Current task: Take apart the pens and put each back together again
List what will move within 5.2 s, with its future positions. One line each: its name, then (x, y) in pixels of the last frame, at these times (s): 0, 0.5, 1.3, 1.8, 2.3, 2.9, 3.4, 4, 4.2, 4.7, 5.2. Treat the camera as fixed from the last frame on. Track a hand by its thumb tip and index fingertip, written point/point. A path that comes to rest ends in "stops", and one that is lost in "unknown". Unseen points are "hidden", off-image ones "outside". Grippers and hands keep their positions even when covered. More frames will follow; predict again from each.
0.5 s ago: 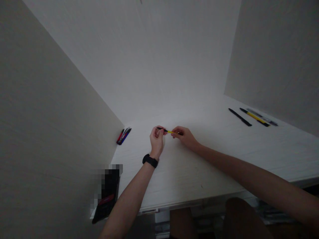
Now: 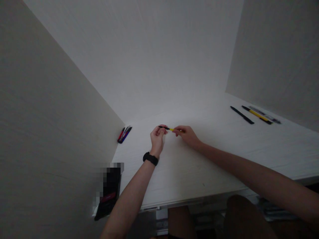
yellow and black pen: (171, 129) (171, 130) (171, 131) (171, 131) (171, 130) (171, 132) (171, 132) (168, 131) (165, 133) (165, 135) (168, 136)
left hand: (165, 127)/(165, 126) (165, 127)/(166, 127) (164, 127)/(166, 127) (165, 127)/(166, 127) (165, 127)/(166, 127) (165, 127)/(166, 127) (165, 128)/(167, 128) (162, 126)/(163, 127) (158, 125)/(159, 127) (161, 126)/(162, 127) (162, 126)/(165, 127)
right hand: (172, 130)/(174, 133) (172, 131)/(173, 132) (173, 131)/(175, 134) (174, 130)/(175, 132) (173, 134)/(175, 133) (172, 135)/(175, 132) (172, 132)/(174, 136) (171, 133)/(169, 133) (171, 145)/(163, 133) (171, 152)/(164, 138) (169, 146)/(167, 139)

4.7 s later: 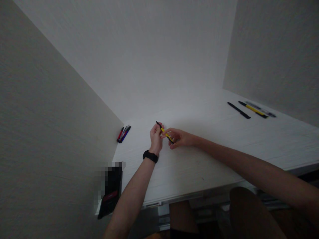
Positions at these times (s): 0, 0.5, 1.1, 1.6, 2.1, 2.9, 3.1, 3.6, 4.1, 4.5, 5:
yellow and black pen: (164, 132) (167, 133) (247, 102) (263, 107) (277, 110) stops
clear pen with clip: (125, 131) (125, 131) (125, 131) (125, 131) (125, 131) (127, 127) (127, 126) (173, 125) stops
left hand: (160, 124)/(161, 124) (161, 123)/(165, 125) (168, 129)/(166, 137) (169, 129)/(166, 136) (145, 129)/(144, 131) (126, 131)/(124, 131) (126, 130)/(126, 129) (172, 128)/(171, 127) (170, 125)/(172, 124) (171, 125)/(176, 123) (172, 125)/(175, 123)
right hand: (171, 149)/(164, 136) (169, 143)/(167, 136) (246, 104)/(245, 106) (249, 104)/(257, 105) (185, 123)/(190, 126) (186, 122)/(188, 126) (185, 122)/(188, 127) (185, 123)/(189, 125) (186, 122)/(189, 124) (178, 121)/(177, 133) (174, 124)/(175, 132)

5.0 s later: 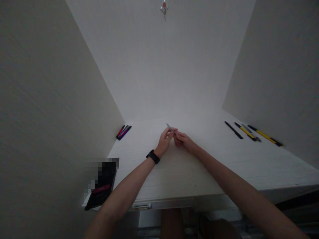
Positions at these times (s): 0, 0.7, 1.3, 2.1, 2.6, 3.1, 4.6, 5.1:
clear pen with clip: (173, 132) (173, 135) (174, 135) (174, 134) (173, 134) (180, 133) stops
translucent pen grip section: hidden hidden hidden hidden (163, 129) (157, 131) (153, 142) (153, 142)
left hand: (174, 131)/(176, 130) (167, 128)/(168, 130) (167, 128)/(166, 130) (169, 129)/(168, 127) (167, 128)/(163, 130) (158, 127)/(157, 129) unknown
right hand: (176, 131)/(175, 138) (171, 137)/(172, 141) (172, 136)/(174, 137) (175, 133)/(175, 137) (173, 134)/(171, 135) (178, 132)/(178, 135) stops

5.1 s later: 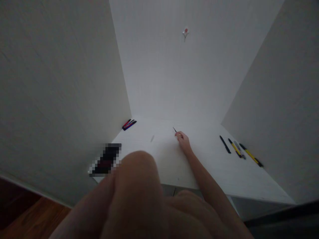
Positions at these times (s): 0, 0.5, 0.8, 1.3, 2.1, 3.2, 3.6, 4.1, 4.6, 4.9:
clear pen with clip: (179, 135) (179, 135) (178, 135) (176, 136) stops
thin black ink refill: (175, 130) (174, 130) (174, 130) (172, 132) (173, 131) (161, 133) hidden hidden hidden (165, 143)

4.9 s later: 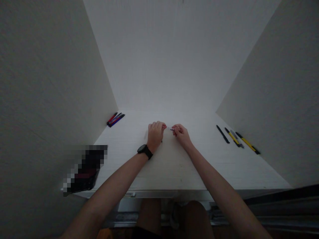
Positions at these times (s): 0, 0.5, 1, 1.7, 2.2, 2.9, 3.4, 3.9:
clear pen with clip: (172, 129) (175, 128) (180, 129) (181, 130) (193, 137) (204, 141) stops
small black pen plunger: hidden hidden (175, 132) (162, 161) (163, 161) (170, 138) stops
left hand: (165, 126)/(165, 127) (167, 127)/(166, 129) (165, 126)/(165, 124) (163, 125)/(164, 126) (165, 158)/(164, 153) (170, 137)/(169, 138) (164, 126)/(162, 127) (138, 134)/(136, 139)
right hand: (173, 126)/(173, 128) (177, 125)/(175, 126) (179, 124)/(176, 124) (181, 125)/(180, 126) (195, 138)/(194, 134) (173, 152)/(171, 153) (176, 136)/(178, 137) (203, 142)/(207, 143)

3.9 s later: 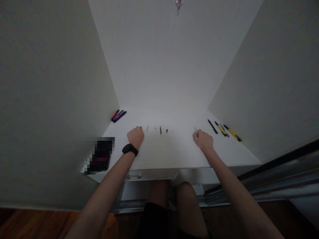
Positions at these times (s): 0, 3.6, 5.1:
left hand: (141, 127)/(139, 132) (156, 118)/(156, 116) (164, 125)/(164, 125)
right hand: (196, 133)/(199, 134) (185, 115)/(182, 114) (176, 123)/(176, 128)

